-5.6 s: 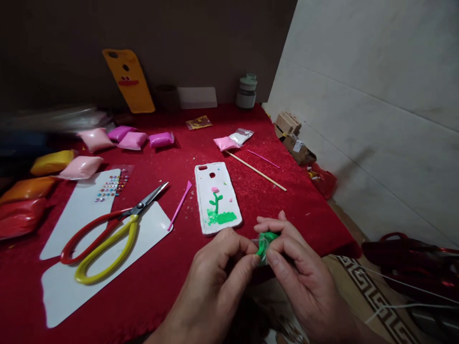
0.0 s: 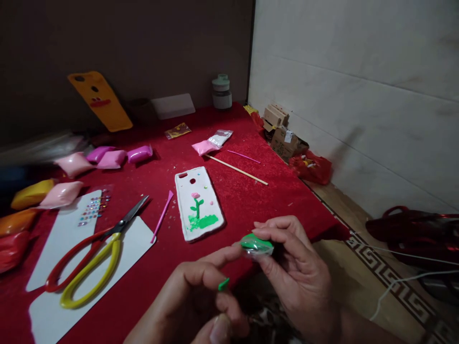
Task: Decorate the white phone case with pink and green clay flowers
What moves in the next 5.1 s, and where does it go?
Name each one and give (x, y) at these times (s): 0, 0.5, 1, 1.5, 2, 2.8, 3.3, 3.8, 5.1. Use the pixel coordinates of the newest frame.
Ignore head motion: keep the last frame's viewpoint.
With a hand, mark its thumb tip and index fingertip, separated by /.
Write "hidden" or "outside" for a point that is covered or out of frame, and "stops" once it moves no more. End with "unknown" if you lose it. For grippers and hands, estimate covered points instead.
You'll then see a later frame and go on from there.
bag of green clay: (257, 246) (254, 245) (255, 244) (256, 253) (249, 261) (247, 250) (239, 154) (228, 151) (228, 151)
small piece of green clay: hidden hidden hidden (215, 215) (211, 218) (200, 199) (186, 196) (179, 202) hidden
right hand: (263, 248)/(255, 234) (262, 249)/(254, 238) (260, 248)/(255, 239) (256, 248)/(255, 250) (254, 247)/(248, 256) (250, 219)/(251, 233) (243, 139)/(240, 141) (179, 180)/(196, 203) (188, 187)/(198, 201)

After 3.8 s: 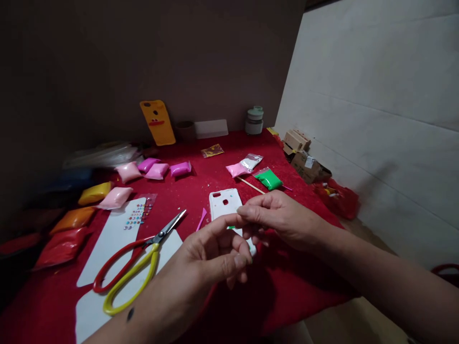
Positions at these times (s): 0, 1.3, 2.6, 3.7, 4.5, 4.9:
small piece of green clay: (232, 227) hidden hidden (234, 235) (230, 249) (231, 246)
left hand: (252, 254)/(255, 221) (237, 241)/(244, 218) (223, 235)/(221, 201) (223, 228)/(227, 206) (232, 237)/(230, 216) (232, 242)/(231, 248)
right hand: (236, 207)/(244, 230) (235, 211)/(241, 226) (235, 220)/(241, 233) (231, 233)/(226, 252) (226, 249)/(233, 266) (229, 241)/(232, 256)

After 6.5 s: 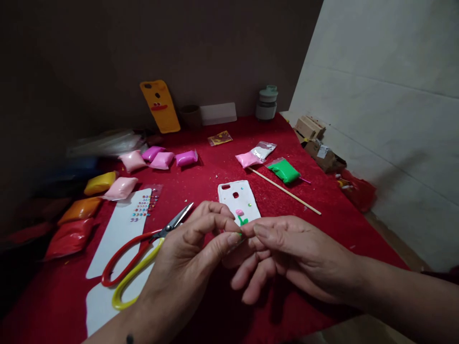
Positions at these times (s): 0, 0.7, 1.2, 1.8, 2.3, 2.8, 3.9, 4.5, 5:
small piece of green clay: (240, 235) hidden hidden hidden hidden (268, 201) (269, 204) hidden hidden
left hand: (238, 230)/(240, 241) (228, 219)/(237, 215) (229, 219)/(236, 211) (225, 215)/(225, 206) stops
right hand: (251, 228)/(234, 255) (252, 224)/(248, 238) (244, 223)/(243, 245) (263, 202)/(261, 216) (265, 195)/(264, 211) (268, 198)/(258, 209) (265, 195)/(263, 207) (273, 185)/(272, 209) (261, 202)/(261, 207)

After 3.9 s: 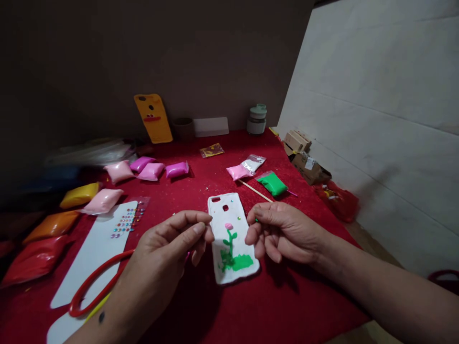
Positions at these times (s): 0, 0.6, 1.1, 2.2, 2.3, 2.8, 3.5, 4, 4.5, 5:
small piece of green clay: (257, 220) hidden hidden hidden hidden (254, 239) (255, 240) hidden hidden hidden
left hand: (211, 228)/(210, 222) (210, 227)/(210, 221) (210, 229)/(211, 223) (215, 236)/(218, 231) stops
right hand: (252, 211)/(251, 223) (260, 201)/(260, 224) (249, 217)/(250, 222) (249, 227)/(235, 224) (250, 226)/(236, 226) (249, 231)/(231, 224) (251, 233)/(233, 225) (252, 233)/(234, 223) (257, 229)/(243, 211) (256, 231)/(242, 212)

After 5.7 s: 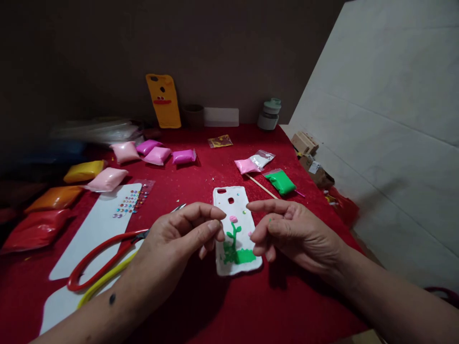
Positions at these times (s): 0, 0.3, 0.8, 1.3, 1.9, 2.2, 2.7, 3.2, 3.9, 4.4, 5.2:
small piece of green clay: hidden (267, 232) hidden hidden (234, 235) (232, 236) (235, 225) (237, 225) (240, 227) (237, 226) (233, 225)
left hand: (222, 223)/(224, 220) (222, 222)/(223, 218) (225, 223)/(225, 219) (237, 242)/(242, 235) (239, 236)/(239, 255) (236, 235)/(236, 250) (235, 235)/(244, 230) (235, 238)/(235, 258) (236, 237)/(231, 258) (232, 227)/(232, 253) (231, 227)/(232, 256)
right hand: (265, 224)/(249, 207) (264, 219)/(247, 208) (262, 215)/(250, 199) (237, 218)/(227, 197) (229, 225)/(221, 206) (227, 227)/(219, 206) (228, 237)/(220, 206) (229, 227)/(230, 197) (234, 219)/(229, 197) (226, 229)/(224, 202) (233, 220)/(226, 206)

